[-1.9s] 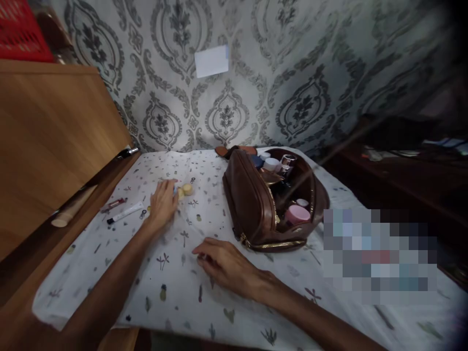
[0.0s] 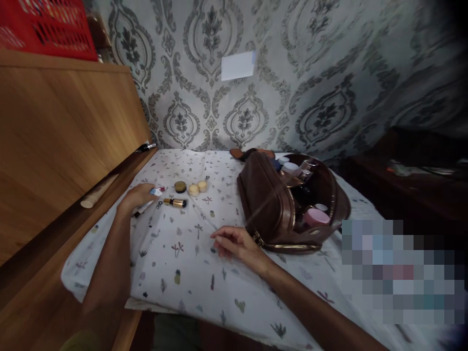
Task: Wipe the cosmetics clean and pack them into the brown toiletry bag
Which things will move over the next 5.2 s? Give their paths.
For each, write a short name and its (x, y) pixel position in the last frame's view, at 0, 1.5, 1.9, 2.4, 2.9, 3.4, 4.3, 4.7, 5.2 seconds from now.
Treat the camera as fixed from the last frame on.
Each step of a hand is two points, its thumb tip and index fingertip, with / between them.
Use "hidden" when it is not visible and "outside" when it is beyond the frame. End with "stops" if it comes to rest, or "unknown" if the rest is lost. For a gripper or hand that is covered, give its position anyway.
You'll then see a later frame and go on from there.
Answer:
small blue cloth: (156, 192) (199, 196) (191, 191) (211, 211) (212, 208) (201, 219) (190, 215) stops
white tube with black cap: (146, 207) (213, 220) (213, 216) (220, 225) (217, 228) (216, 222) stops
left hand: (158, 198)/(156, 195) (209, 195)/(208, 195) (202, 189)/(202, 190) (217, 208)/(213, 209) (217, 204)/(217, 204) (215, 206)/(208, 216) (207, 224)/(203, 221) stops
right hand: (213, 237)/(211, 240) (222, 236)/(221, 236) (220, 232)/(223, 228) (222, 230)/(223, 230) (223, 234)/(221, 230) (228, 226)/(226, 224) (234, 223)/(235, 225) (232, 224)/(232, 223) (235, 222)/(237, 233)

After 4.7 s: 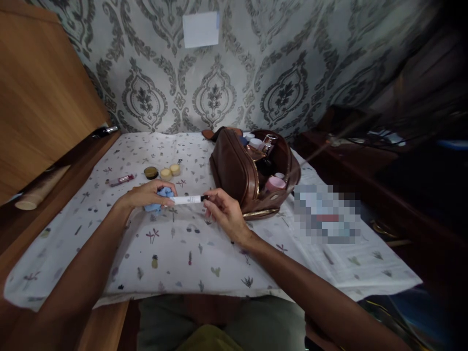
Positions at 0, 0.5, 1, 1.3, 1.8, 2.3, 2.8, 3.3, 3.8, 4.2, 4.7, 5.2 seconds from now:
small blue cloth: (159, 199) (161, 199) (188, 209) (201, 219) (255, 194) (250, 193) (251, 192) (247, 194) stops
white tube with black cap: (187, 200) (189, 202) (204, 207) (246, 211) (385, 198) (323, 150) hidden hidden hidden hidden hidden hidden
left hand: (177, 205)/(174, 201) (178, 205)/(175, 203) (199, 213)/(194, 217) (224, 219)/(209, 234) (268, 191)/(276, 180) (250, 181)/(266, 175) (248, 182)/(271, 171) (247, 184)/(264, 175) (247, 184)/(267, 172) stops
right hand: (204, 201)/(204, 200) (206, 198)/(209, 208) (214, 206)/(215, 209) (293, 199)/(279, 197) outside/(429, 193) (331, 146)/(341, 151) (257, 149)/(261, 149) (246, 158)/(243, 158) (249, 152)/(241, 152) (259, 146)/(253, 149) (250, 159)/(239, 161) (247, 150)/(238, 152)

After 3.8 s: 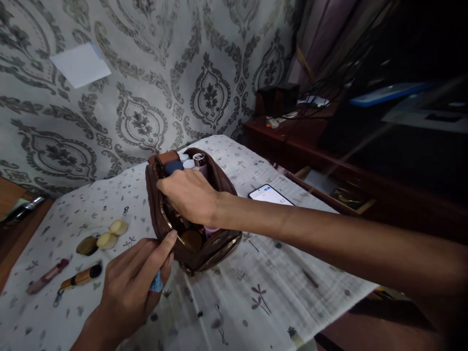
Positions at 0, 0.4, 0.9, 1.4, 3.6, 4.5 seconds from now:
right hand: (170, 194)/(164, 195) (172, 188)/(172, 190) (173, 204)/(165, 207) (168, 191)/(164, 194) unknown

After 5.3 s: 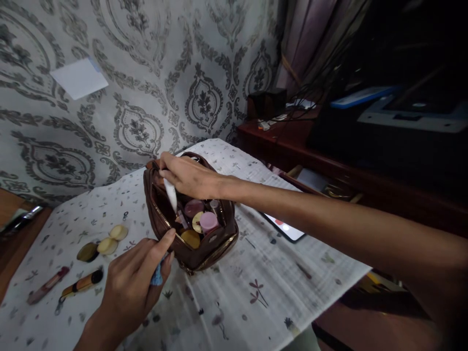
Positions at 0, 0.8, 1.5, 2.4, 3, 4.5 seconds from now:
small blue cloth: (157, 276) (157, 276) (158, 276) (145, 278) (115, 278) (122, 294)
white tube with black cap: (170, 193) hidden hidden (165, 206) hidden hidden
dark jar with gold lid: (88, 253) (88, 253) (88, 253) (88, 253) (88, 253) (145, 260)
left hand: (168, 254)/(178, 230) (168, 255)/(177, 230) (168, 257)/(178, 234) (158, 262)/(160, 229) (118, 269)/(129, 258) (118, 259)/(125, 278)
right hand: (162, 172)/(160, 174) (166, 191)/(162, 189) (170, 194)/(166, 193) (207, 228)/(208, 235) (195, 238)/(187, 229) (119, 299)/(140, 272)

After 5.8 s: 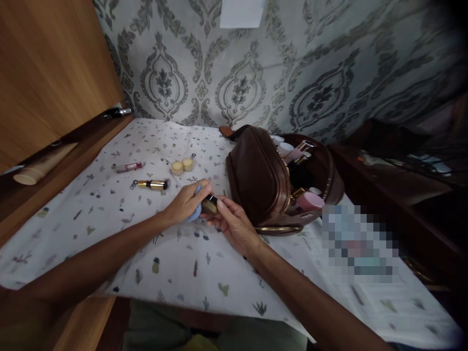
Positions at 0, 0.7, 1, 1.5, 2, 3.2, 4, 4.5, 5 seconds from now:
small blue cloth: (195, 209) (202, 213) (201, 211) (196, 218) (219, 208) hidden (222, 218) (281, 196) (275, 200)
dark jar with gold lid: (210, 205) (212, 208) (213, 210) (206, 216) (219, 218) (206, 216) (224, 202) (309, 155) (273, 170)
left hand: (212, 184)/(212, 197) (215, 196)/(215, 205) (216, 199)/(210, 209) (217, 192)/(202, 208) (223, 199)/(228, 202) unknown
right hand: (216, 201)/(210, 199) (207, 212)/(206, 203) (203, 217)/(206, 209) (197, 227)/(205, 214) (203, 225)/(206, 214) (205, 227)/(211, 202) (242, 210)/(240, 183) (314, 164)/(328, 139) (283, 179)/(279, 166)

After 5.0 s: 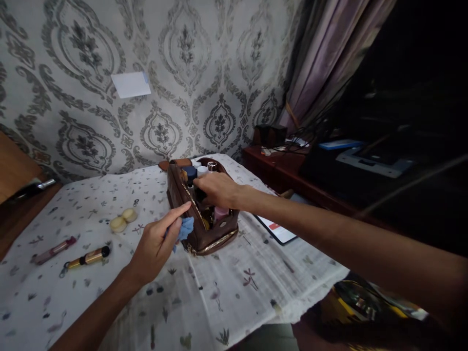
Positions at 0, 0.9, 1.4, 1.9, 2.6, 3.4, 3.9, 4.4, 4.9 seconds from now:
small blue cloth: (186, 228) (184, 230) (183, 233) (134, 224) (128, 229) (138, 244) (136, 249) stops
small pale yellow jar: (118, 224) (118, 224) (118, 224) hidden hidden (160, 242) stops
left hand: (181, 219)/(190, 204) (182, 222)/(189, 204) (183, 224)/(188, 203) (131, 227)/(136, 216) (135, 229)/(136, 221) (135, 229)/(137, 247) (150, 256)/(159, 235) (148, 252)/(148, 243) (150, 255)/(155, 237)
right hand: (203, 200)/(198, 190) (205, 199)/(204, 197) (210, 210)/(220, 218) (201, 240)/(199, 246) (152, 240)/(150, 237) (147, 253)/(156, 244) (148, 251)/(155, 243) (146, 258)/(153, 241) (150, 247)/(153, 250)

